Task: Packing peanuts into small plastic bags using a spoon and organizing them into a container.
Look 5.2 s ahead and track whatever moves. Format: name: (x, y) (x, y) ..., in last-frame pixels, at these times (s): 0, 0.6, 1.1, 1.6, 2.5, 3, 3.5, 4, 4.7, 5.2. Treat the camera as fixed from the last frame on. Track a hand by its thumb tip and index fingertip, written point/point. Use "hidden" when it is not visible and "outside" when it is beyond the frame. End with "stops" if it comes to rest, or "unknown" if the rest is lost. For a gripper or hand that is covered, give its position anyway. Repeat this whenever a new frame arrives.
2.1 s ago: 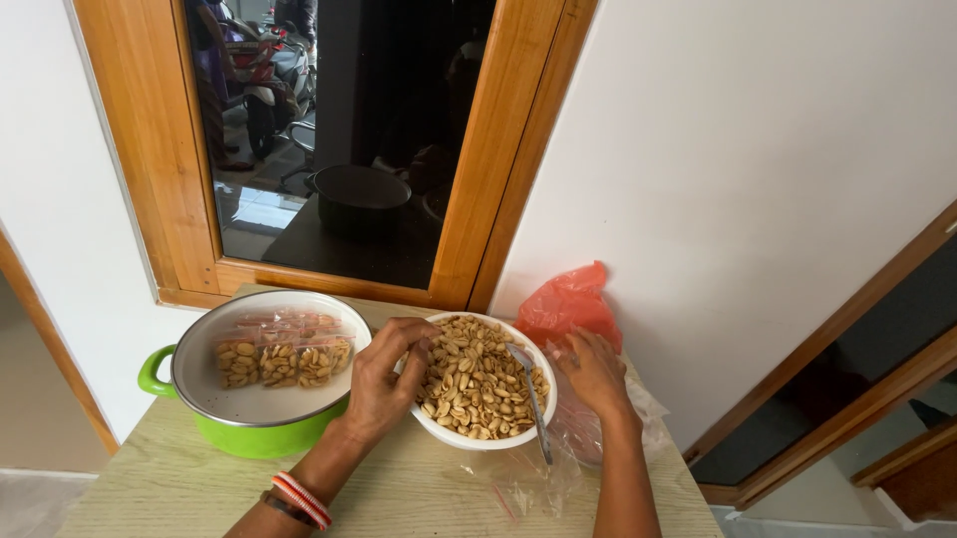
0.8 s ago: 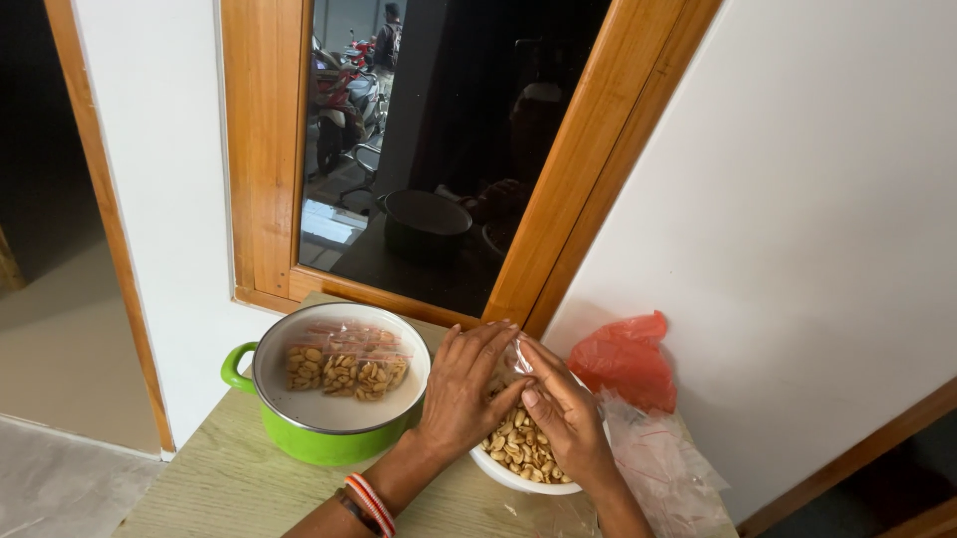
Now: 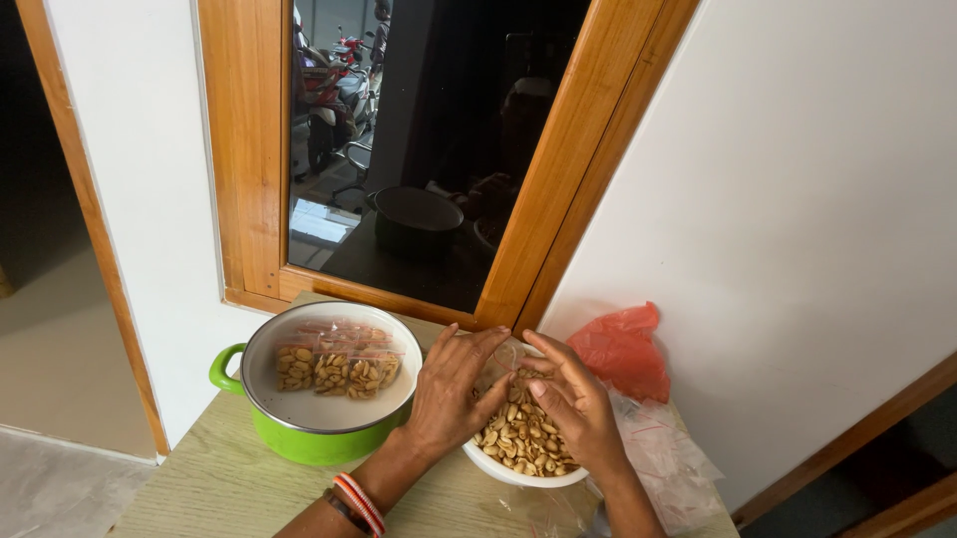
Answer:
metal spoon: (598, 522) outside outside (646, 516) (571, 353) (594, 371) (569, 372) (578, 372) (592, 367) (601, 368)
right hand: (533, 384)/(530, 335) outside/(522, 536) outside (672, 518)/(665, 515) (622, 353)/(616, 356) (659, 364)/(648, 366) (616, 379)/(612, 379) (632, 374)/(625, 374) (651, 366)/(642, 369) (655, 363)/(639, 365)

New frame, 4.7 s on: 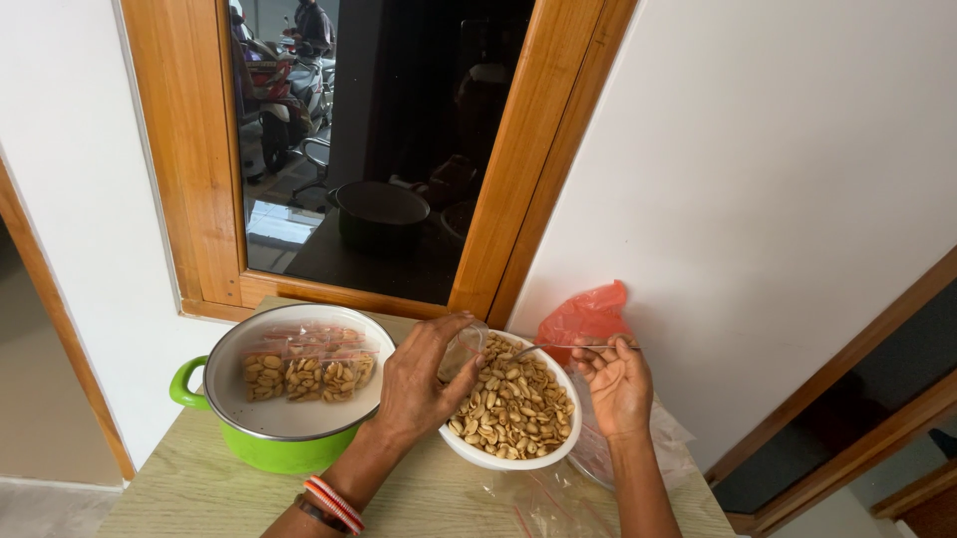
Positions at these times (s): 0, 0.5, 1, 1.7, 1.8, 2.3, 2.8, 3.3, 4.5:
metal spoon: (565, 347) (574, 347) (572, 352) (567, 365) (566, 366) (574, 362) (564, 340) (536, 323) (585, 365)
small clear zip bag: (462, 353) (465, 354) (469, 356) (475, 361) (475, 361) (483, 371) (483, 373) (485, 371) (472, 359)
left hand: (479, 357)/(472, 320) (481, 358)/(475, 321) (483, 365)/(477, 323) (490, 372)/(480, 327) (490, 374)/(480, 327) (498, 385)/(490, 337) (497, 385)/(495, 338) (497, 385)/(493, 338) (493, 369)/(479, 324)
right hand: (621, 341)/(613, 344) (625, 337)/(610, 341) (620, 338)/(603, 342) (599, 339)/(586, 348) (597, 340)/(584, 349) (605, 337)/(596, 348) (593, 306)/(580, 320) (554, 276)/(546, 294) (635, 337)/(610, 347)

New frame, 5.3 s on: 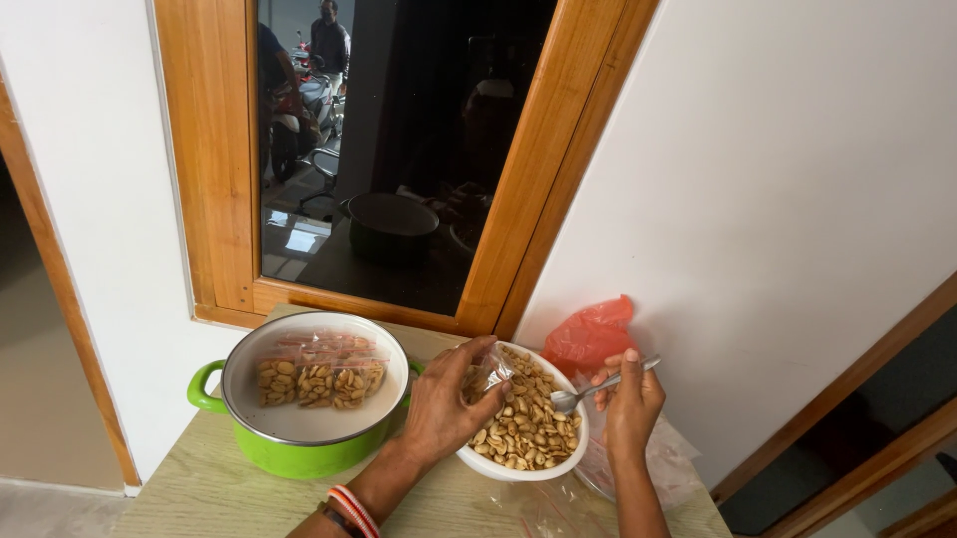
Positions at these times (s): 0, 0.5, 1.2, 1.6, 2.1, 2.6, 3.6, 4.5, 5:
metal spoon: (595, 389) (593, 389) (586, 386) (591, 384) (595, 382) (598, 365) (543, 342) (551, 419) (557, 425)
right hand: (634, 352)/(607, 365) (637, 352)/(612, 363) (622, 351)/(604, 365) (632, 352)/(611, 364) (635, 353)/(614, 364) (643, 334)/(618, 345) (570, 287)/(552, 313) (556, 469)/(550, 434) unknown

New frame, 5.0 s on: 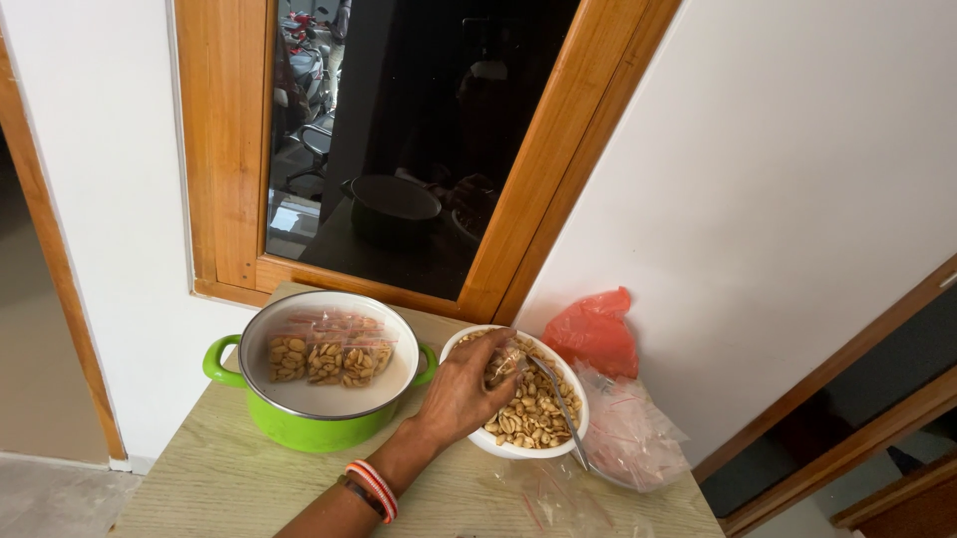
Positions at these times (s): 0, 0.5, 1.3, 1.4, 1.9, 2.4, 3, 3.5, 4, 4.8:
metal spoon: (564, 408) (564, 408) (564, 408) (564, 408) (564, 408) (564, 408) (564, 408) (570, 414) (585, 365) (589, 358)
small clear zip bag: (504, 365) (504, 366) (502, 357) (498, 352) (496, 347) (505, 331) (485, 343) (477, 340) stops
left hand: (517, 378)/(512, 335) (516, 378)/(512, 337) (516, 373)/(507, 324) (515, 364)/(502, 318) (514, 363)/(507, 316) (502, 342)/(507, 317) (493, 333)/(504, 325) (500, 338)/(497, 328) (504, 344)/(484, 344) (509, 354)/(503, 331)

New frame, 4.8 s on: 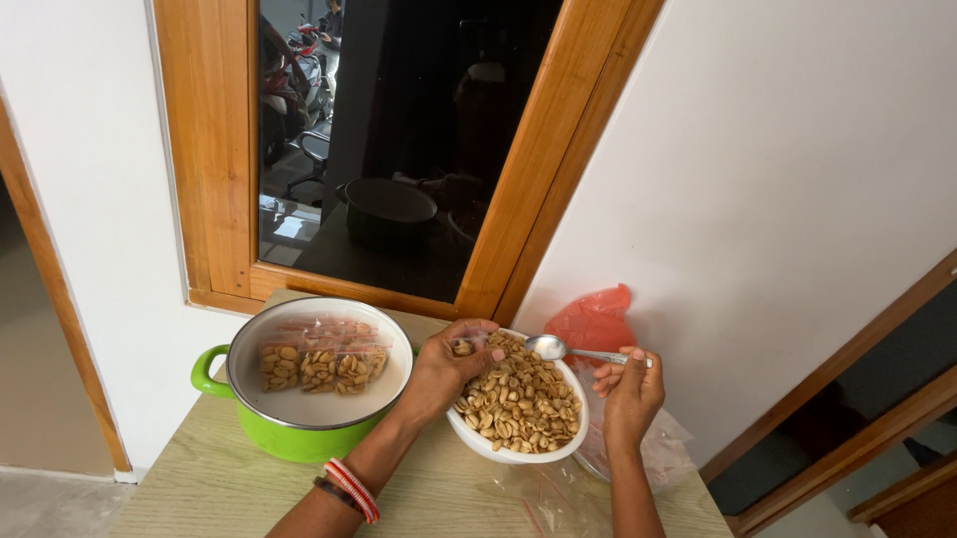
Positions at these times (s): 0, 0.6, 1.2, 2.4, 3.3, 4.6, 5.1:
metal spoon: (583, 354) (589, 366) (594, 369) (597, 373) (557, 342) (561, 390) (565, 365)
small clear zip bag: (468, 347) (459, 342) (467, 349) (473, 353) (492, 362) (472, 350) (477, 334)
left hand: (502, 353)/(497, 330) (492, 340)/(477, 338) (493, 349)/(479, 340) (497, 362)/(489, 344) (501, 370)/(496, 344) (492, 342)/(477, 336) (505, 330)/(490, 325)
right hand: (641, 351)/(619, 354) (639, 352)/(619, 361) (651, 351)/(626, 365) (669, 353)/(636, 371) (643, 290)/(610, 315) (607, 417)/(601, 414) unknown

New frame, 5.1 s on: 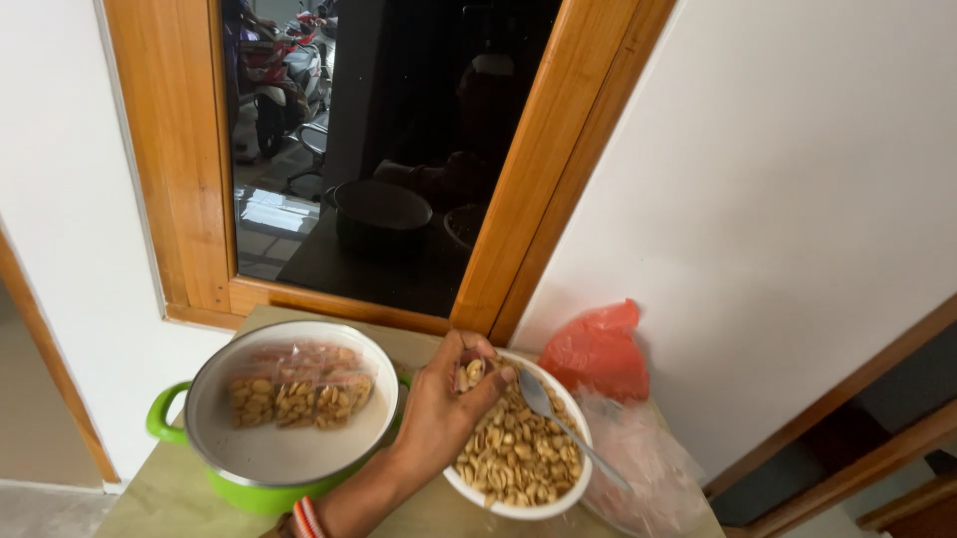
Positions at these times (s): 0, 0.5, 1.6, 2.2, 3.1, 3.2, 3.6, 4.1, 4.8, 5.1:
small clear zip bag: (473, 374) (483, 351) (527, 356) (524, 360) (522, 353) (523, 352) (526, 352) (525, 358) stops
left hand: (504, 370)/(488, 362) (538, 357)/(517, 345) (562, 378)/(549, 309) (549, 380)/(540, 299) (534, 367)/(537, 356) (534, 362)/(537, 354) (535, 357)/(539, 348) (523, 364)/(531, 355) (532, 351)/(534, 350) (529, 352)/(532, 349)

